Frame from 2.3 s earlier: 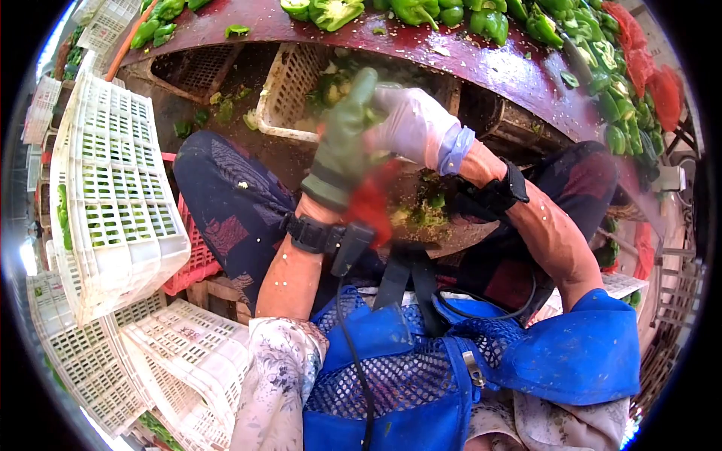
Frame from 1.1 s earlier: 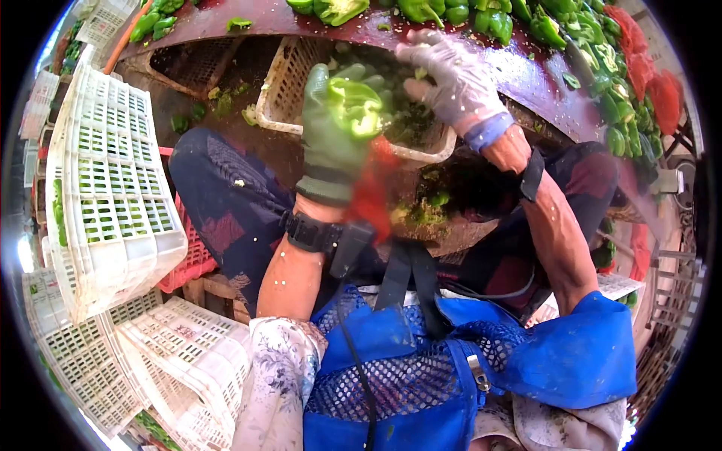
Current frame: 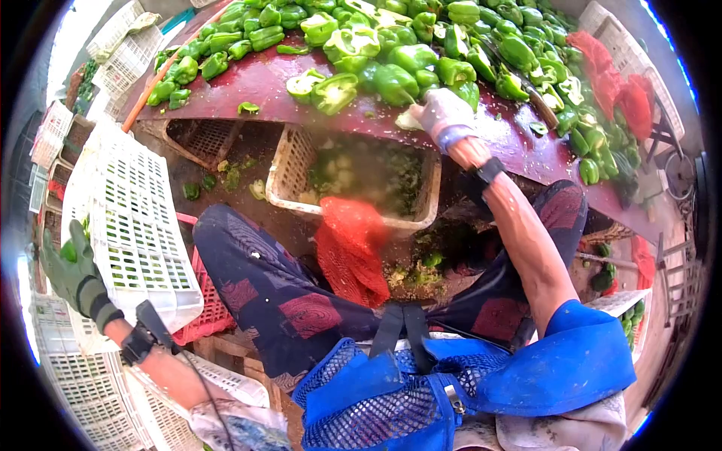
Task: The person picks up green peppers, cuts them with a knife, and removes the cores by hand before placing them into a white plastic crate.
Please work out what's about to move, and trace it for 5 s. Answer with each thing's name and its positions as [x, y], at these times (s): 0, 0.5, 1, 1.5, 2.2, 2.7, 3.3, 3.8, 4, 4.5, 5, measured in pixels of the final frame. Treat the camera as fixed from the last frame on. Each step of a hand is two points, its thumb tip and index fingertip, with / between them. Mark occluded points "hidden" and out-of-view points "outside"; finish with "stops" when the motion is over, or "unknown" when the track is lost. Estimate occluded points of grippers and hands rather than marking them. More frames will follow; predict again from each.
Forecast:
green bell pepper: [395, 85] [365, 119] [376, 140] [375, 125] [379, 111] [376, 110] [398, 119] [401, 111] [392, 110] [395, 120] [385, 142]
cleaver with wooden handle: [521, 81] [521, 81] [521, 81] [521, 81] [518, 49] [422, 102] [443, 83] [427, 122] [431, 118] [550, 76] [541, 81]
left hand: [67, 226]/[51, 231] [325, 120]/[358, 115] [394, 156]/[380, 110] [406, 135]/[385, 92] [400, 118]/[378, 82] [405, 127]/[378, 97] [388, 124]/[388, 129] [405, 119]/[383, 106] [409, 118]/[376, 94] [423, 131]/[393, 97] [379, 151]/[364, 124]
right hand: [414, 107]/[425, 111] [400, 126]/[398, 120] [400, 161]/[396, 111] [470, 116]/[472, 100] [543, 86]/[538, 85] [463, 165]/[471, 127] [476, 152]/[487, 115] [450, 161]/[455, 151] [458, 154]/[464, 139] [499, 96]/[504, 82] [412, 114]/[421, 103]

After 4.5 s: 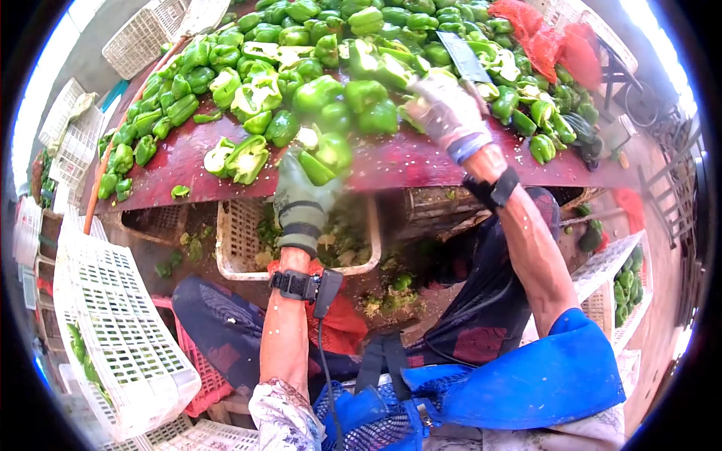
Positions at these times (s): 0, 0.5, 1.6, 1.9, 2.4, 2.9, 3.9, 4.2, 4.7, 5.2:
green bell pepper: [320, 161] [310, 190] [292, 206] [277, 221] hidden hidden [265, 277] hidden hidden hidden
left hand: [338, 176]/[300, 150] [300, 211]/[280, 186] [288, 205]/[273, 188] [289, 216]/[273, 196] [261, 256]/[267, 240] [299, 260]/[308, 254] [243, 261]/[245, 242] [281, 210]/[272, 194] [273, 232]/[265, 214] [259, 255]/[258, 244]
right hand: [412, 109]/[416, 91] [324, 160]/[333, 144] [303, 223]/[305, 198] [302, 249]/[281, 202] [298, 287]/[281, 253] [309, 310]/[314, 297] [311, 248]/[316, 233] [325, 261]/[336, 257] [314, 258]/[318, 253] [296, 287]/[304, 280]

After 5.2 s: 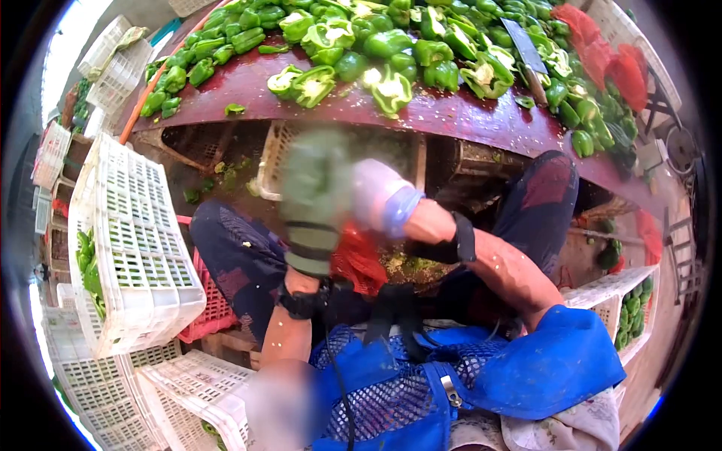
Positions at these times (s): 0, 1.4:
green pepper half: [391, 91] [337, 127]
left hand: [323, 151]/[326, 140] [347, 119]/[345, 110]
right hand: [341, 204]/[350, 200] [354, 122]/[350, 117]

